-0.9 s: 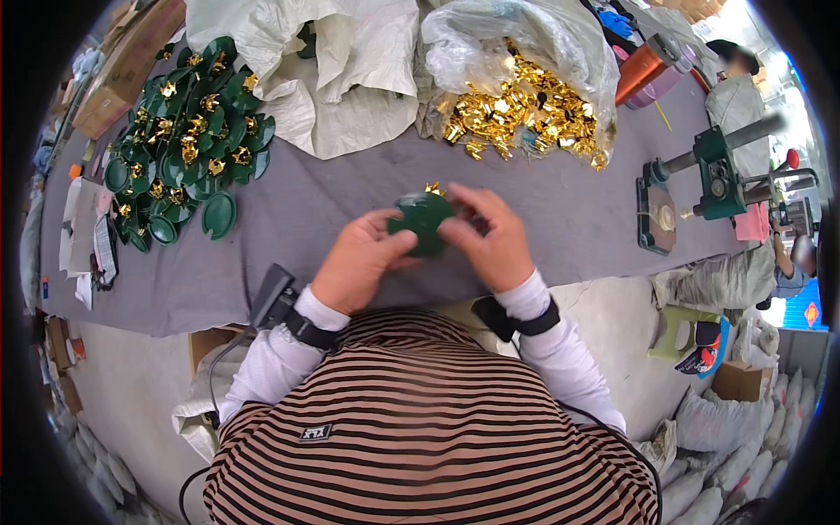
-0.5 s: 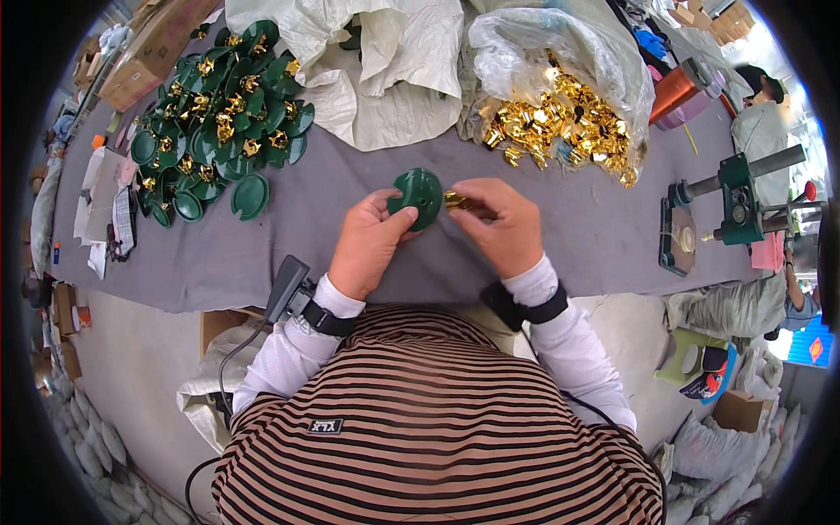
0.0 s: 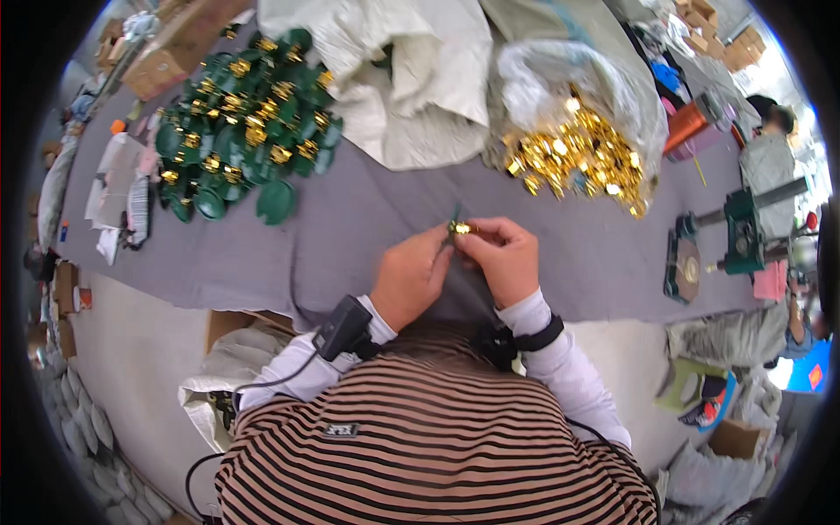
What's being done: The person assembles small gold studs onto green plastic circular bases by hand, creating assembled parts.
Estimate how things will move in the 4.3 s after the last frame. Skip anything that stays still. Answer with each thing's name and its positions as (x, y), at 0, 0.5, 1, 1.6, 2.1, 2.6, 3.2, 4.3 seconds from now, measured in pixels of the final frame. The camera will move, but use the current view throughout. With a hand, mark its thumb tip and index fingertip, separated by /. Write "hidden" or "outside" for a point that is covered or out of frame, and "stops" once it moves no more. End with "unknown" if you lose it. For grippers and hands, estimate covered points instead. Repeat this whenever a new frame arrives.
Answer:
white woven sack: (404, 76) (404, 76) outside (405, 26) (408, 28) (420, 39) (458, 8) (393, 19)
bunch of plain green plastic bases: hidden hidden (456, 63) (456, 63) (456, 63) (463, 93) (492, 128) (463, 144)
left hand: (446, 248)/(446, 226) (288, 98)/(282, 71) (321, 57)/(309, 34) (382, 16)/(387, 1) (403, 36)/(407, 16) (410, 43)/(413, 26) (426, 59)/(417, 55) (350, 167)/(359, 141)
right hand: (459, 239)/(464, 225) (441, 168)/(441, 151) (540, 117)/(543, 86) (527, 161)/(519, 128) (520, 166)/(515, 134) (538, 149)/(531, 109) (537, 142)/(526, 104) (544, 205)/(563, 162)

